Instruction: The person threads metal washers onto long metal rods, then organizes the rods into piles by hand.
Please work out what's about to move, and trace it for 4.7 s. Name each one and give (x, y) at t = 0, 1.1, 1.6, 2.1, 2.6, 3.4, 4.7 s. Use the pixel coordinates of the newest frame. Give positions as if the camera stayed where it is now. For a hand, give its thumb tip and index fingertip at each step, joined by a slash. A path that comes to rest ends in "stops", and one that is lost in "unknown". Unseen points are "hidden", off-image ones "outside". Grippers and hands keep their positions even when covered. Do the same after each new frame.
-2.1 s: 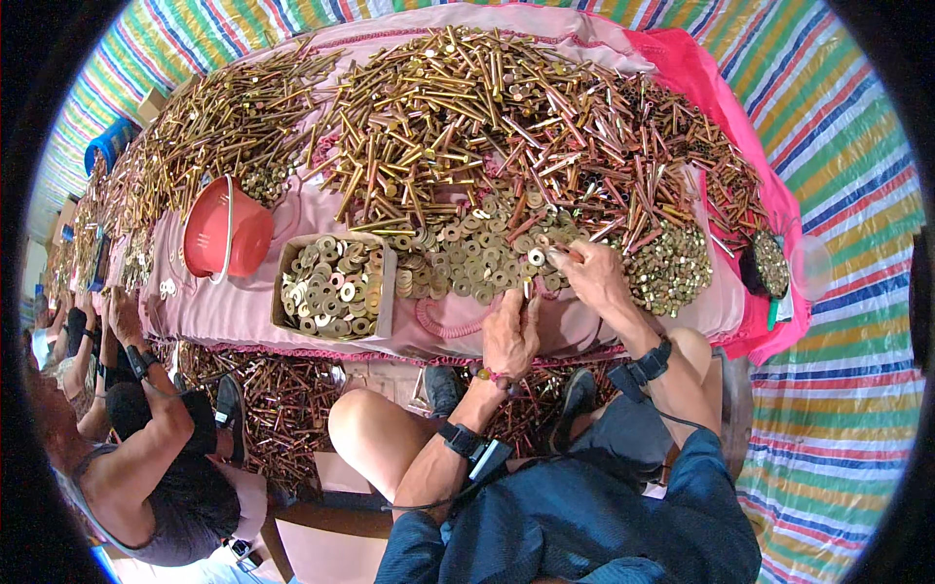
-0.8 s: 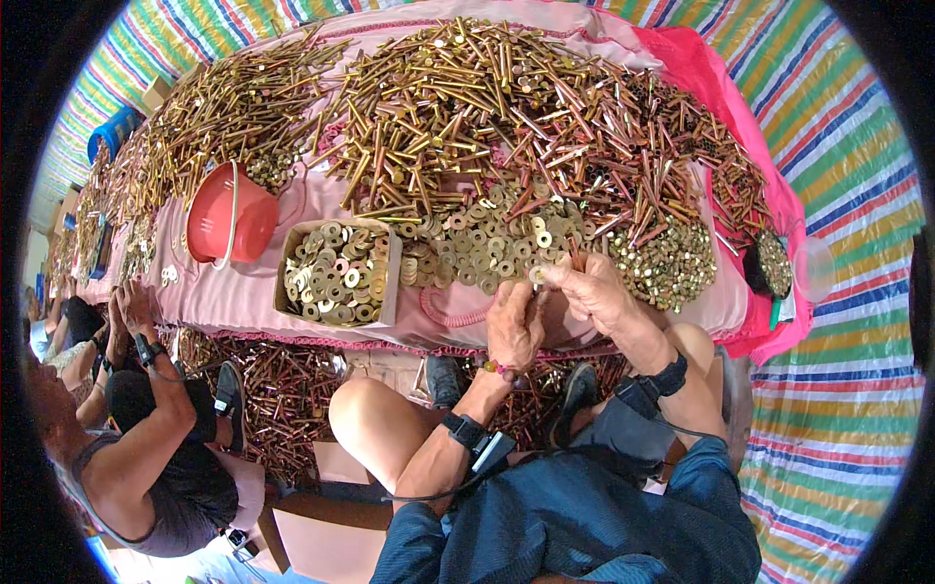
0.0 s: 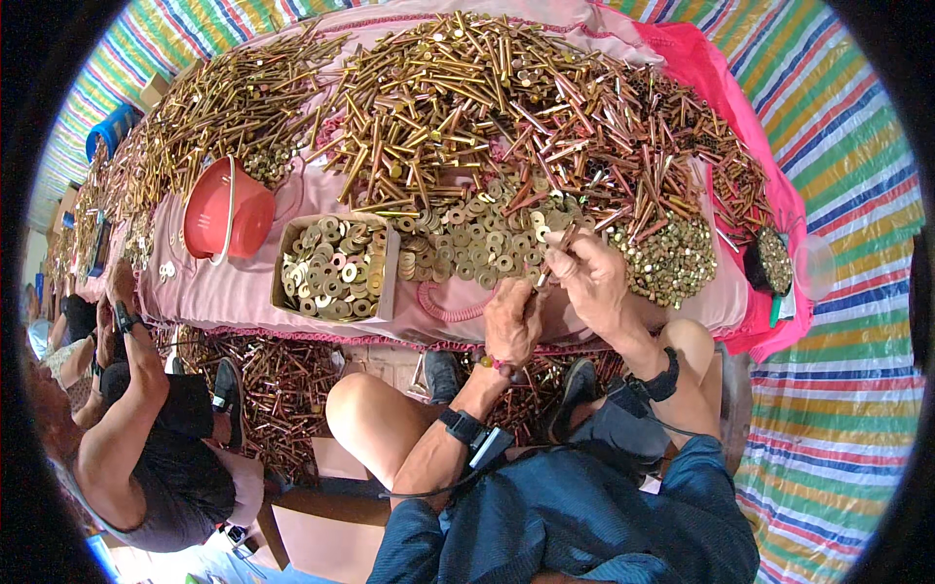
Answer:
long brass bolt: (538, 286) (513, 294) (529, 290) (530, 287) (534, 287) stops
small brass nut: hidden hidden hidden hidden hidden (567, 278) (544, 283)
right hand: (552, 253)/(548, 242) (549, 270)/(534, 249) (633, 251)/(632, 244) (607, 237)/(618, 240) (615, 234)/(622, 233) (568, 288)/(566, 270) (541, 293)/(545, 273)

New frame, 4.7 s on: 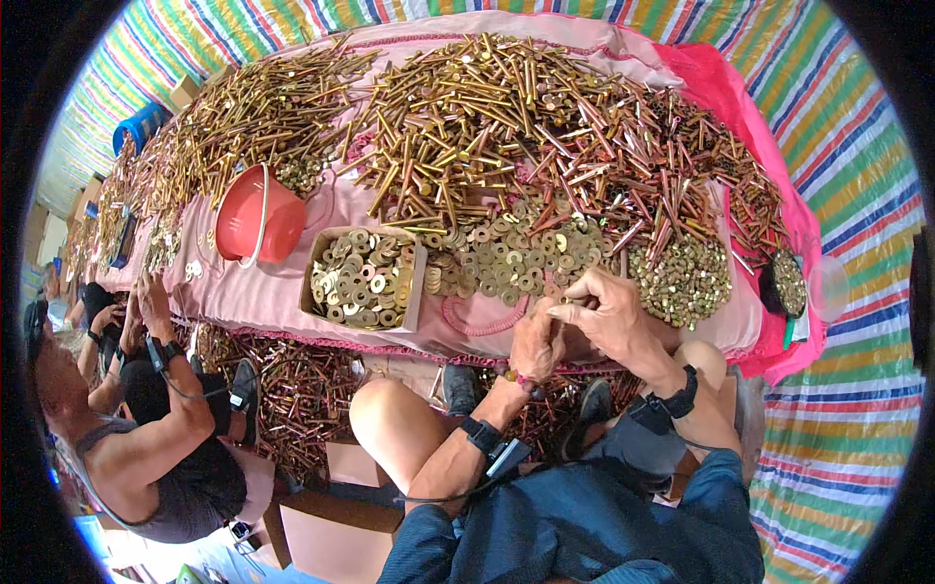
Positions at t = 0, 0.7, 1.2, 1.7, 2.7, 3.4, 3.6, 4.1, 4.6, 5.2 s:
long brass bolt: (557, 310) (559, 312) (568, 336) hidden hidden hidden hidden hidden hidden hidden
long brass bolt: hidden hidden hidden hidden (530, 313) (559, 327) (558, 329) (555, 314) stops
copper-colored metal sleeve: hidden hidden hidden hidden (548, 216) (562, 274) (553, 281) (592, 281) (584, 290) (571, 292)
left hand: (561, 322)/(563, 305) (561, 322)/(563, 307) (577, 343)/(567, 334) (560, 341)/(553, 336) (531, 315)/(537, 290) (570, 328)/(561, 322) (570, 329)/(561, 324) (561, 320)/(553, 313) stops
right hand: (561, 311)/(565, 291) (560, 317)/(572, 300) (547, 262)/(555, 261) (486, 212)/(492, 210) (558, 234)/(560, 229) (562, 292)/(576, 284) (552, 298)/(564, 283) (578, 283)/(580, 292) (571, 297)/(569, 302) (564, 290)/(588, 233)

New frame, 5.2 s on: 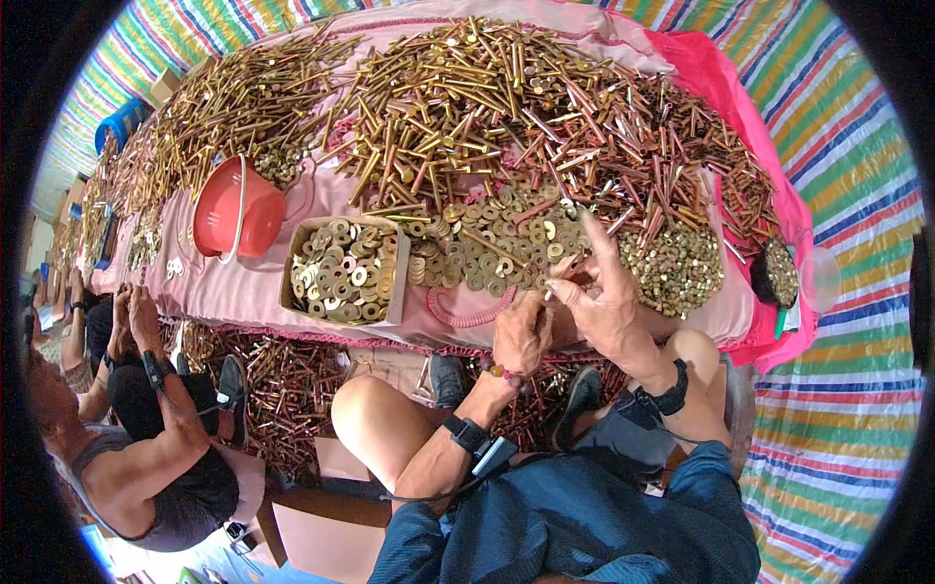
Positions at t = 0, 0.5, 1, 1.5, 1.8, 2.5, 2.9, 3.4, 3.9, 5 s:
small brass nut: hidden hidden hidden (609, 267) (576, 274) (559, 286) (561, 288) (559, 288) hidden hidden
left hand: (547, 305)/(544, 302) (533, 310)/(529, 280) (546, 297)/(545, 285) (554, 301)/(550, 278) (555, 302)/(554, 279) (545, 313)/(555, 278) (543, 320)/(556, 284) (543, 321)/(555, 283) (545, 322)/(555, 283) (545, 293)/(536, 283)
right hand: (555, 280)/(579, 221) (535, 308)/(529, 265) (625, 277)/(627, 267) (609, 274)/(605, 270) (581, 281)/(566, 263) (564, 295)/(558, 278) (552, 302)/(559, 281) (554, 302)/(559, 279) (547, 303)/(560, 283) (538, 269)/(544, 263)

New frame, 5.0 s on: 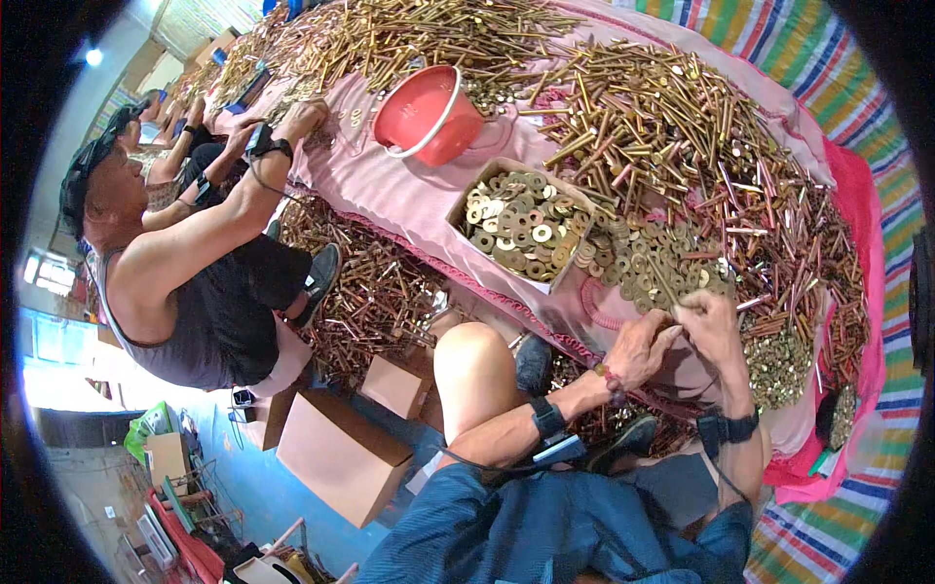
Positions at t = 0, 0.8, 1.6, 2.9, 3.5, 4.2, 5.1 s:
long brass bolt: (662, 283) (683, 324) (682, 329) (683, 329) (682, 331) (685, 328) (670, 327)
copper-colored metal sleeve: (704, 255) (704, 255) (689, 261) (707, 292) (724, 318) (713, 317) hidden
flat metal washer: hidden hidden hidden (687, 293) (697, 315) (678, 329) hidden
right hand: (678, 307)/(683, 305) (716, 274)/(717, 265) (700, 272)/(697, 258) (687, 287)/(698, 290) (700, 312)/(698, 333) (740, 288)/(707, 280) (664, 328)/(681, 300)

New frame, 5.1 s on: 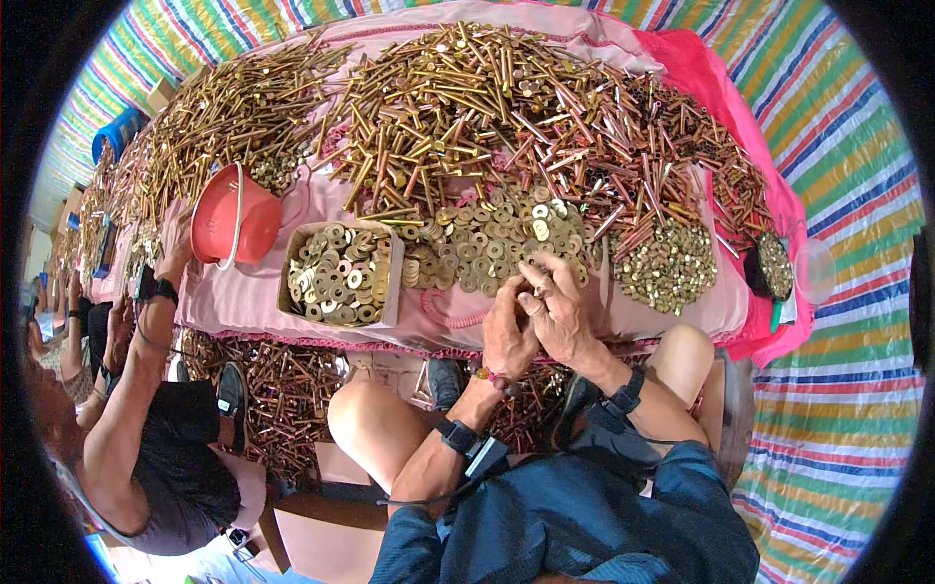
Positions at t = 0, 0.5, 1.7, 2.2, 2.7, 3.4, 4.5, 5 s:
left hand: (536, 305)/(523, 275) (538, 301)/(530, 281) (535, 313)/(540, 283) (532, 319)/(541, 289) stops
right hand: (522, 298)/(525, 264) (621, 280)/(623, 272) (546, 292)/(543, 278) (540, 292)/(544, 275) (542, 288)/(545, 274) (545, 292)/(550, 281) (543, 296)/(554, 282) (536, 300)/(549, 277)

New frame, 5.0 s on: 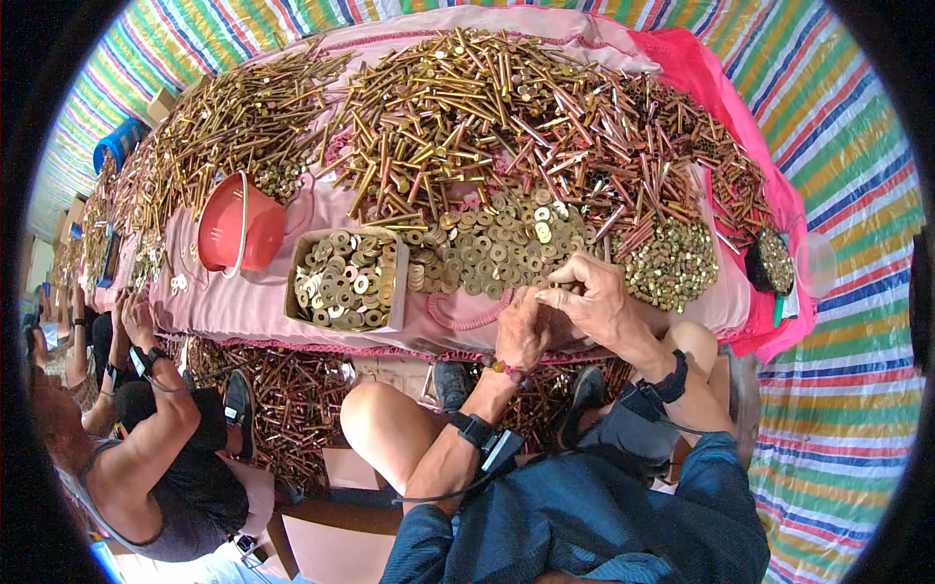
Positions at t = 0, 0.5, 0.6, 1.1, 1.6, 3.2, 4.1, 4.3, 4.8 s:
metal hand rake with green grip: (779, 308) (779, 308) (779, 308) (779, 308) (779, 308) (780, 300) (800, 240) (814, 240) (507, 114)
left hand: (541, 318)/(545, 295) (540, 319)/(546, 295) (539, 318)/(546, 288) (542, 319)/(549, 290) (572, 340)/(563, 324) (507, 305)/(497, 303) (497, 305)/(487, 304) (517, 301)/(505, 302) (525, 306)/(511, 303)
right hand: (540, 302)/(552, 278) (544, 299)/(555, 283) (541, 300)/(556, 286) (547, 301)/(564, 287) (545, 299)/(556, 280) (770, 306)/(779, 306) (787, 276)/(788, 275) (796, 274)/(795, 260) (552, 191)/(546, 141)

